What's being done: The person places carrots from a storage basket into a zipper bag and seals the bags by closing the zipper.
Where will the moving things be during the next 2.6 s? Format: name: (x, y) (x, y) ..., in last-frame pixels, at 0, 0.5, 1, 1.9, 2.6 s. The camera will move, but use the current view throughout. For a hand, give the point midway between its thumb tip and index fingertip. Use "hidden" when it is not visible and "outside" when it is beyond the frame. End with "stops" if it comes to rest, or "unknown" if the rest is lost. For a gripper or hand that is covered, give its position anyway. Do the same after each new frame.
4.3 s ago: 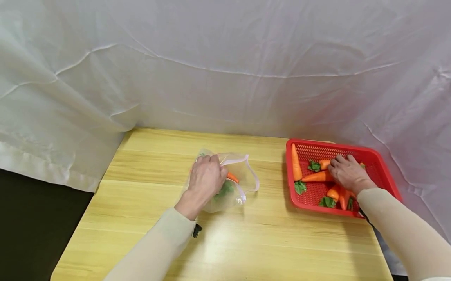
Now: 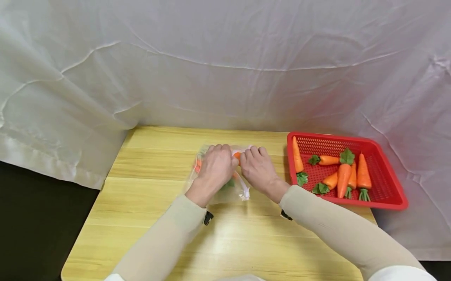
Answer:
tapered carrot with green stalks: (237, 157) (235, 156) (234, 156) (231, 166) (231, 169)
right hand: (249, 161) (244, 160) (244, 158) (247, 160) (276, 156)

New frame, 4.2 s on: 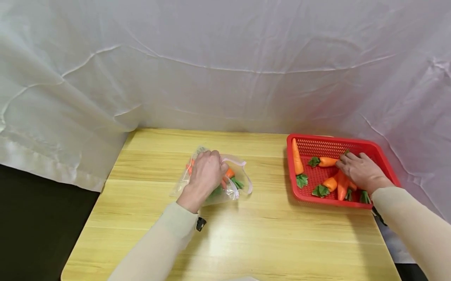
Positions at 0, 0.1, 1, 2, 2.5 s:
long carrot with broad leaves: (343, 184) (343, 184) (331, 176) (334, 159) (324, 149)
right hand: (346, 170) (346, 172) (343, 176) (349, 163) (340, 156)

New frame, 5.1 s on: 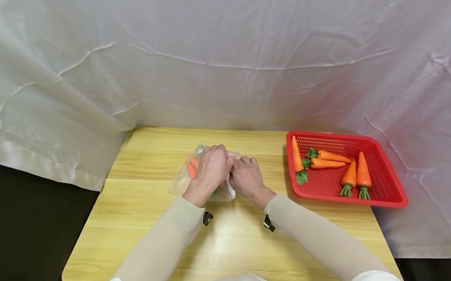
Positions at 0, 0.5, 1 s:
left hand: (229, 159) (222, 159) (220, 162)
right hand: (232, 169) (247, 170) (306, 155)

